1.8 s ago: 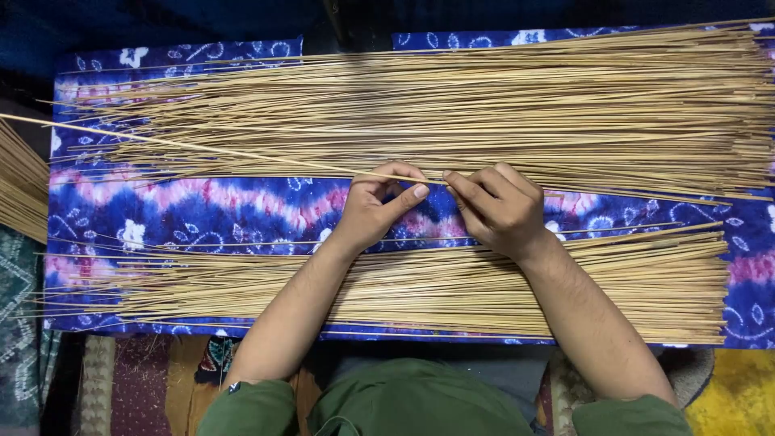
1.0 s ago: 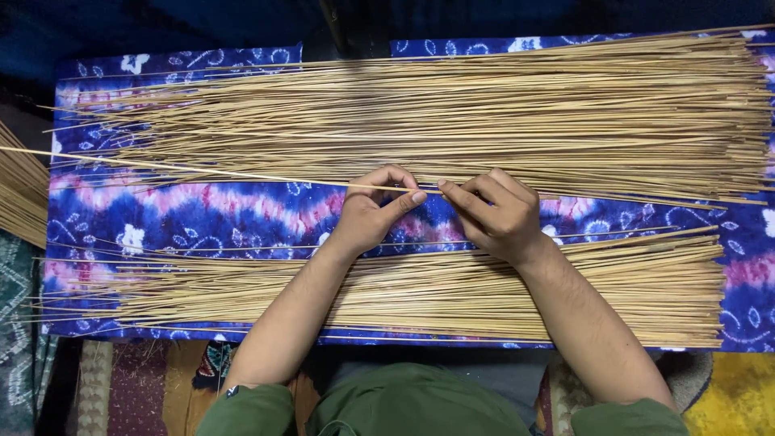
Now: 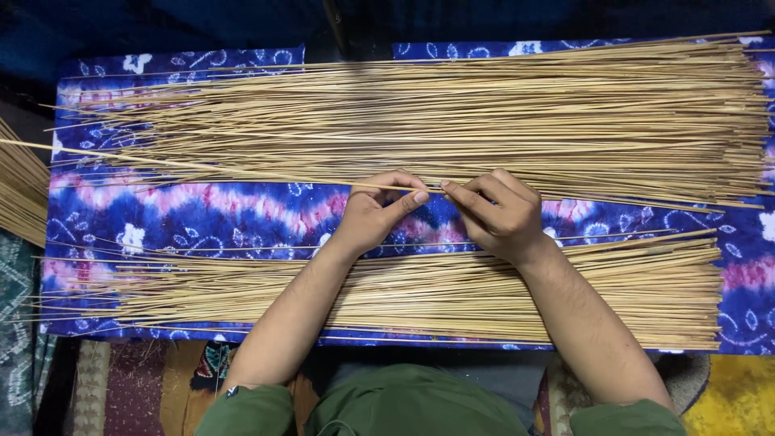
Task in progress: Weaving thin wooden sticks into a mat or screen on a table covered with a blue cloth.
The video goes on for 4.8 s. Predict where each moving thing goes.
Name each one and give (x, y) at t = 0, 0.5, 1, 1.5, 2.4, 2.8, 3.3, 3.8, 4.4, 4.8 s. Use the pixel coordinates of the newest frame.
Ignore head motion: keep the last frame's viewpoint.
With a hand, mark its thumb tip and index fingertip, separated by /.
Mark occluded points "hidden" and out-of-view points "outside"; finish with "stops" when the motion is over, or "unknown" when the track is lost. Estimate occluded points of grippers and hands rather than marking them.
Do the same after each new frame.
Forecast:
long thin wooden stick: (266, 177) (267, 190) (267, 188) (267, 182) (268, 175) (267, 178) (267, 193) (267, 197) (264, 181) (265, 180)

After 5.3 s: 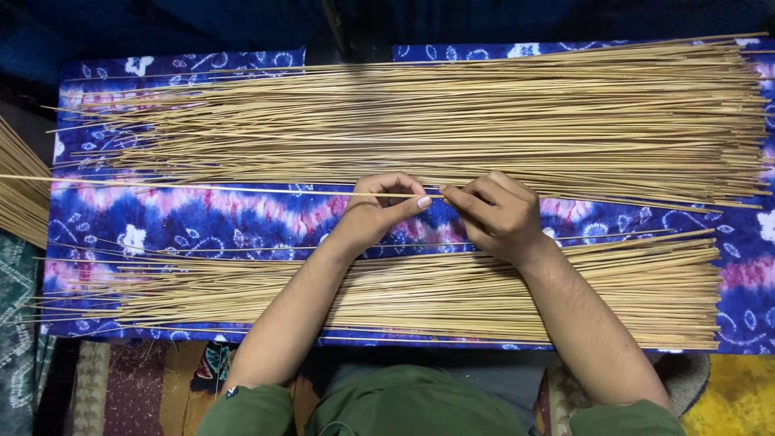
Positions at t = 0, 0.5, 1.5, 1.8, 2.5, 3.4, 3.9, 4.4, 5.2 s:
long thin wooden stick: (266, 190) (266, 199) (266, 191) (266, 205) (267, 216) (271, 178) (271, 182) (279, 186) (272, 185)
left hand: (431, 199)/(430, 194) (432, 207)/(426, 200) (432, 203)/(430, 195) (429, 207)/(422, 198) (430, 210)/(419, 206) (436, 204)/(440, 189) (429, 198)/(431, 187) (429, 201)/(430, 194) (430, 198)/(435, 187)

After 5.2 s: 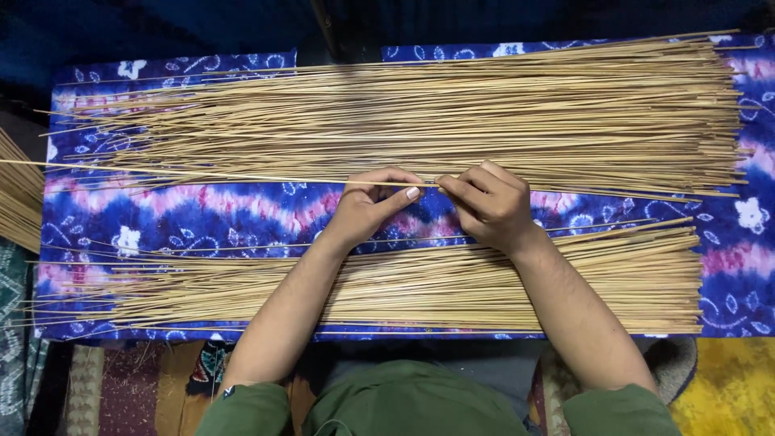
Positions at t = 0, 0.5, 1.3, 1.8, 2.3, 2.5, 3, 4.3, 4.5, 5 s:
long thin wooden stick: (266, 179) (261, 180) (256, 184) (252, 169) (248, 178) (246, 181) (247, 184) (250, 180) (250, 184) (251, 173)
left hand: (421, 189)/(425, 179) (420, 191)/(422, 185) (418, 191)/(420, 187) (420, 190)/(423, 180) (421, 194)/(416, 186) stops

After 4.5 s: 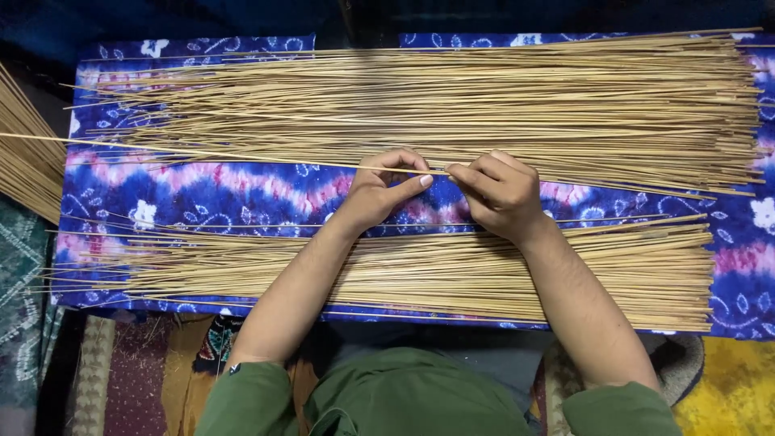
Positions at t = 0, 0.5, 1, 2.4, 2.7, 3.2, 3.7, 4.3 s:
long thin wooden stick: (266, 159) (268, 147) (270, 149) (280, 134) stops
right hand: (456, 169)/(449, 178) (457, 170)/(449, 177) (456, 169)/(447, 171) stops

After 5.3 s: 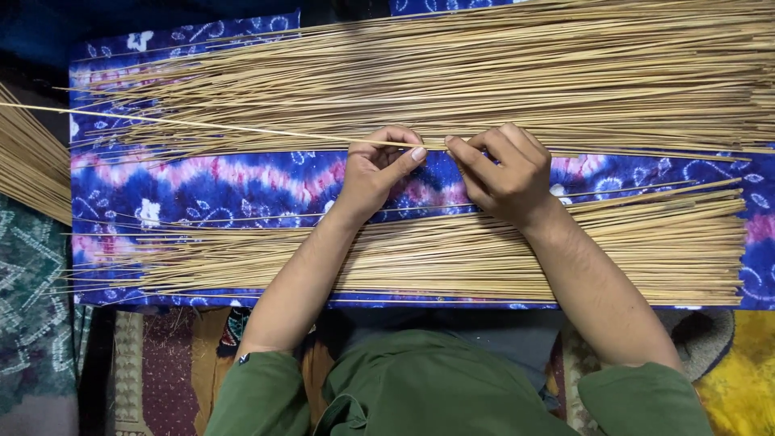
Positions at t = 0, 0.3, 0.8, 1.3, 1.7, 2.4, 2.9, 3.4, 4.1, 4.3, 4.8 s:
long thin wooden stick: (266, 132) (266, 128) (267, 135) (267, 149) (267, 153) (265, 163) (266, 167) (266, 166) (266, 131) (267, 127) (268, 124)
left hand: (424, 149)/(421, 144) (424, 148)/(421, 142) (424, 152)/(419, 146) (428, 155)/(424, 149) (429, 159)/(421, 154) (428, 164)/(415, 159) (430, 167)/(417, 162) (430, 167)/(415, 163) (430, 153)/(426, 146) (430, 152)/(432, 147) (426, 145)/(430, 138)

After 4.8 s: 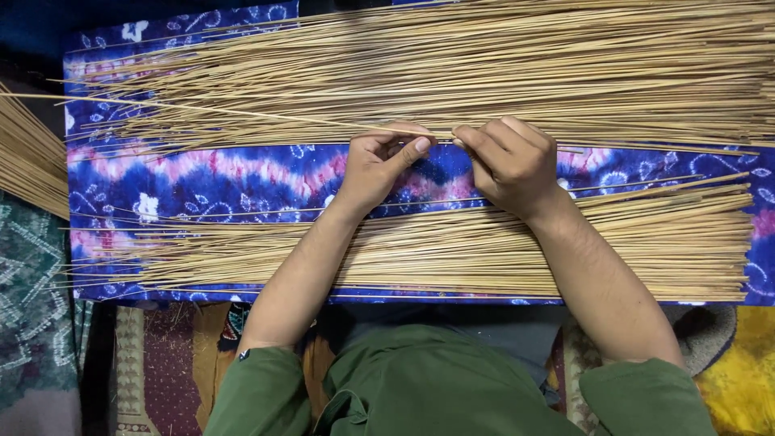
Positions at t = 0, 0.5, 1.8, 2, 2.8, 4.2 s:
long thin wooden stick: (266, 116) (268, 118) (267, 115) (267, 116) (265, 130) (263, 144)
left hand: (429, 138)/(433, 131) (429, 141)/(429, 134) (429, 145)/(428, 141) stops

